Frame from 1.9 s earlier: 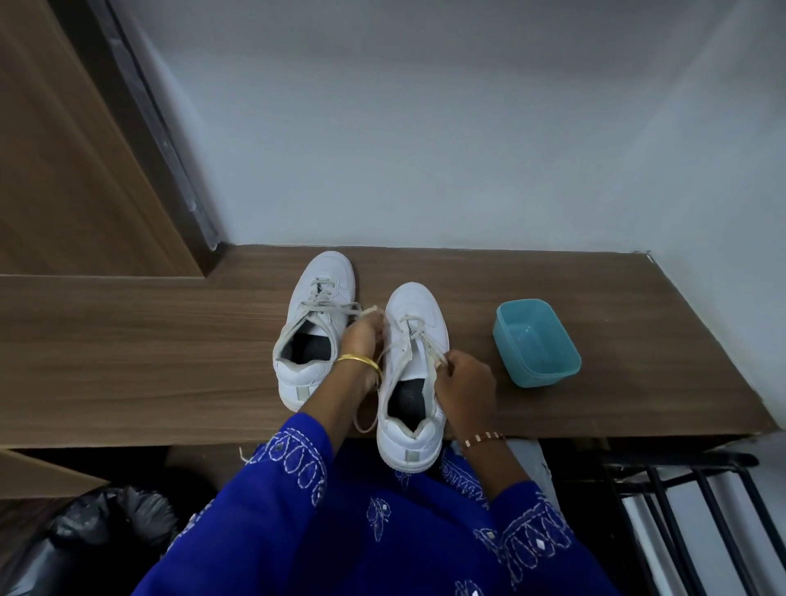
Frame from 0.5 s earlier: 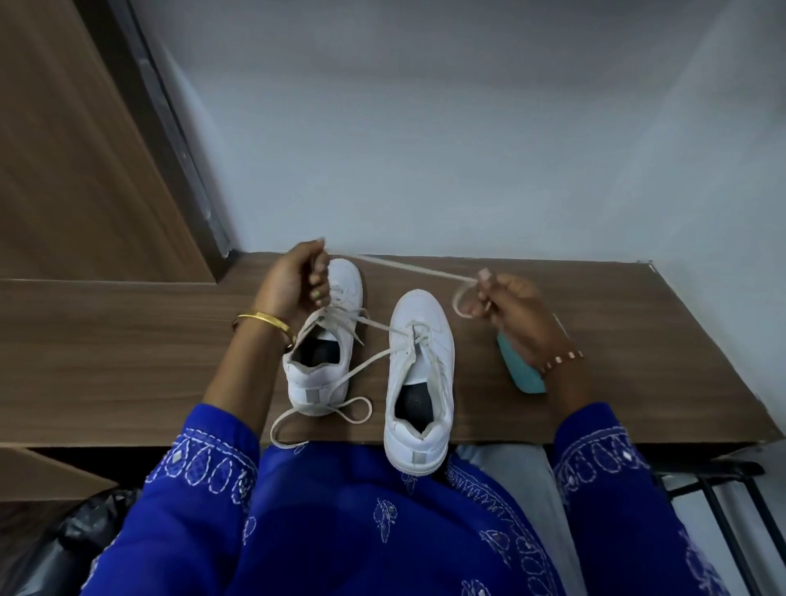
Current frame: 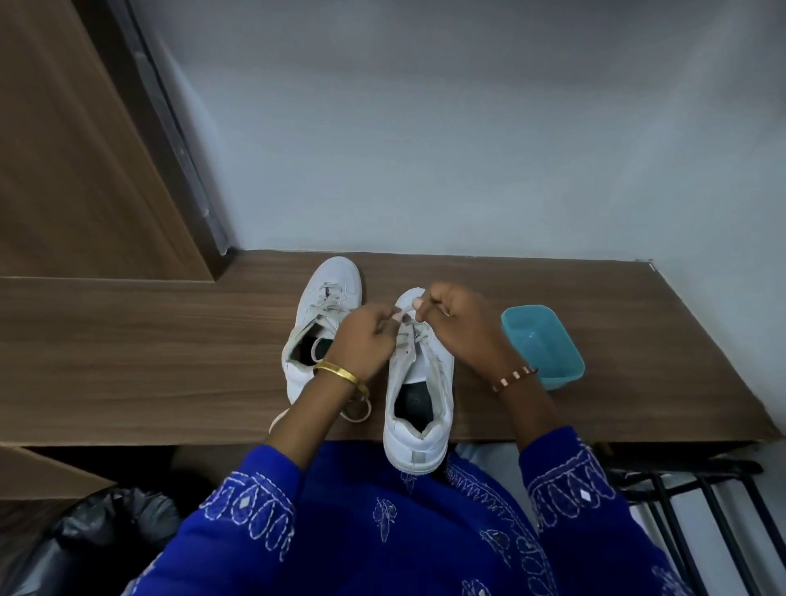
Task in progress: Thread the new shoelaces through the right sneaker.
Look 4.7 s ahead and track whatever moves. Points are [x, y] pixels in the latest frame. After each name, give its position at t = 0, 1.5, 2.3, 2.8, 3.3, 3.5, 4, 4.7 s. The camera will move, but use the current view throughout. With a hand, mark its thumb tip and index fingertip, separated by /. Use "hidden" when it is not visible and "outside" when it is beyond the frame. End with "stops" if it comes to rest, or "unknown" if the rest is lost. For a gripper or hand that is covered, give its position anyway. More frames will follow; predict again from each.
off-white shoelace: [407, 320] [410, 337] [418, 340] [421, 337] [422, 338] [418, 339] [416, 333] [421, 344]
left hand: [398, 314]/[411, 321] [397, 325]/[401, 336] [422, 342]/[415, 347] [418, 340]/[421, 349] [419, 339]/[419, 343] [417, 335]/[416, 336] [415, 337]/[411, 332] [424, 347]/[420, 340]
right hand: [414, 296]/[417, 316] [445, 333]/[443, 334] [449, 356]/[445, 363] [451, 360]/[447, 365] [451, 359]/[447, 364] [449, 359]/[447, 364] [447, 360]/[443, 362] [453, 345]/[442, 360]

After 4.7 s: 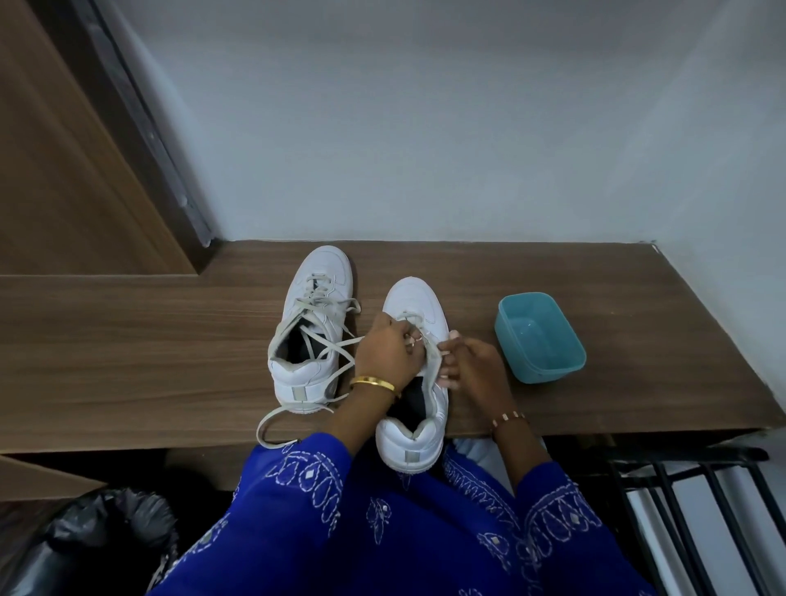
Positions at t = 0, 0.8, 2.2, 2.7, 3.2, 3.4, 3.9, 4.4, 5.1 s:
off-white shoelace: [414, 337] [435, 330] [435, 329] [441, 338] [444, 336] [445, 338] [419, 335] [425, 339] [408, 343]
left hand: [417, 340]/[413, 333] [413, 364]/[392, 349] [389, 356]/[385, 348] [388, 356]/[384, 346] [388, 354]/[384, 341] [388, 353]/[383, 340] [402, 345]/[385, 347] [388, 349]/[386, 367] [380, 350]/[382, 362]
right hand: [448, 338]/[437, 354] [521, 272]/[516, 271] [462, 331]/[463, 306] [489, 336]/[484, 335] [488, 337]/[481, 342] [489, 346]/[480, 348] [440, 351]/[437, 330] [431, 355]/[413, 339] [408, 347]/[404, 352]

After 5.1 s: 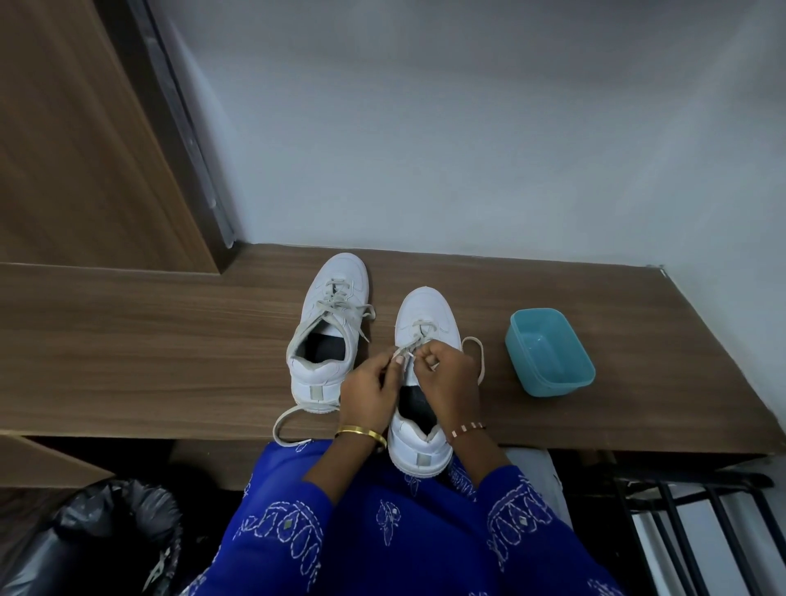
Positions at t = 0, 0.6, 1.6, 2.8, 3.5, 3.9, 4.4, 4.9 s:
off-white shoelace: [424, 349] [421, 344] [399, 351] [410, 351] [387, 353] [400, 351] [399, 352] [401, 345]
left hand: [397, 355]/[397, 366] [405, 347]/[409, 350] [387, 339]/[391, 349] [395, 352]/[382, 335] [345, 302]/[351, 316] [391, 348]/[381, 358] [384, 365]/[379, 373] [398, 352]/[402, 352]
right hand: [423, 353]/[419, 358] [421, 349]/[418, 351] [421, 378]/[449, 380] [428, 377]/[450, 382] stops

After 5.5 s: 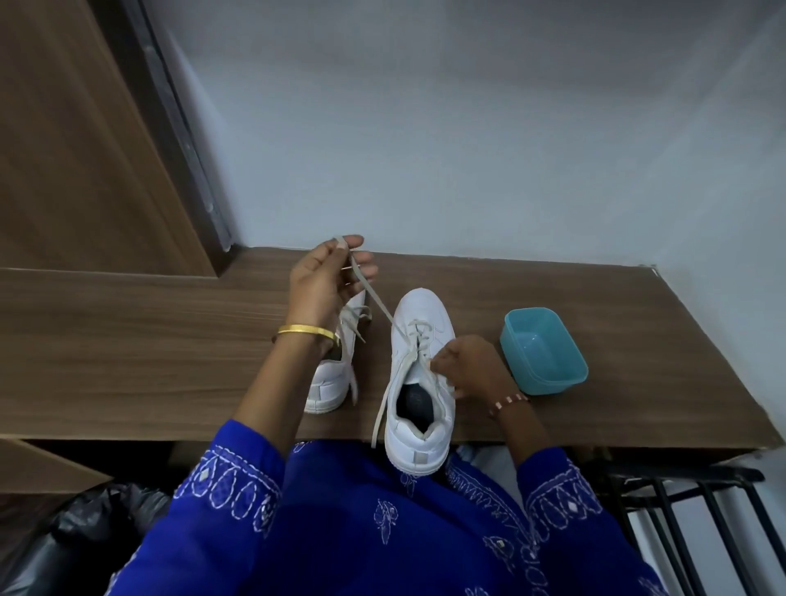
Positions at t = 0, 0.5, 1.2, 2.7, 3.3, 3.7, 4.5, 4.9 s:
off-white shoelace: [388, 315] [409, 324] [419, 331] [429, 326] [422, 344] [426, 339] stops
left hand: [344, 243]/[363, 242] [403, 265]/[408, 293] [400, 308]/[406, 323] [418, 325]/[433, 318] [420, 347]/[417, 359] [427, 343]/[418, 344] [423, 356]/[431, 369] [423, 348]/[426, 342]
right hand: [428, 361]/[437, 372] [423, 293]/[420, 304] [436, 308]/[432, 322] [444, 316]/[441, 313] [440, 366]/[444, 368] [443, 370]/[449, 375] [443, 368]/[446, 370] [447, 348]/[442, 354]

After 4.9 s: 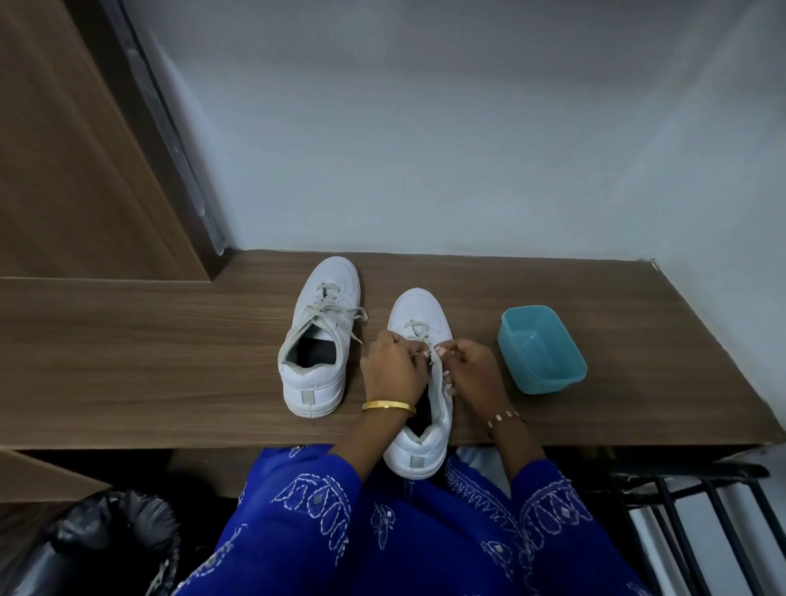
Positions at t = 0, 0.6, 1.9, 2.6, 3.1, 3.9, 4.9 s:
off-white shoelace: [425, 344] [457, 356] [432, 349] [423, 348] [426, 350] [413, 355] [382, 352]
left hand: [419, 349]/[422, 343] [412, 371]/[395, 371] [395, 370]/[387, 368] [394, 370]/[386, 367] [403, 363]/[390, 366] [392, 364]/[396, 361] [315, 312]/[335, 318]
right hand: [443, 348]/[438, 355] [509, 298]/[504, 310] [471, 339]/[474, 328] [446, 349]/[448, 337] [458, 342]/[465, 349] [413, 363]/[413, 367] [425, 387]/[448, 388]

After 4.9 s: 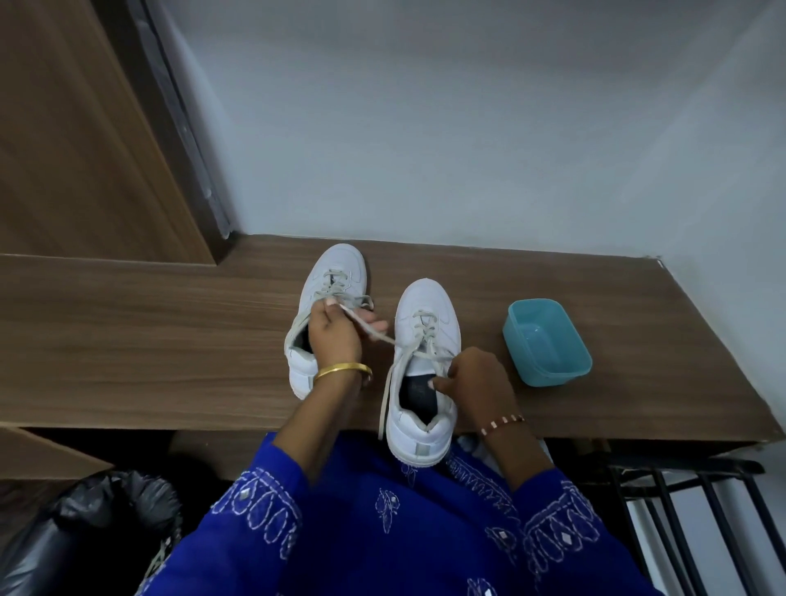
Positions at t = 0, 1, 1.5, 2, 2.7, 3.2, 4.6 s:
off-white shoelace: [391, 340] [386, 352] [415, 345] [384, 343] [407, 350] [392, 361] [413, 339]
left hand: [325, 299]/[345, 304] [369, 294]/[373, 314] [405, 343]/[398, 345] [381, 307]/[381, 327] [398, 354]/[402, 354] [395, 332]/[382, 354] [416, 331]/[424, 326]
right hand: [432, 376]/[454, 378] [441, 377]/[457, 379] [443, 379]/[461, 388] [439, 379]/[456, 387] [449, 378]/[465, 391] [446, 377]/[467, 392] [438, 309]/[437, 321]

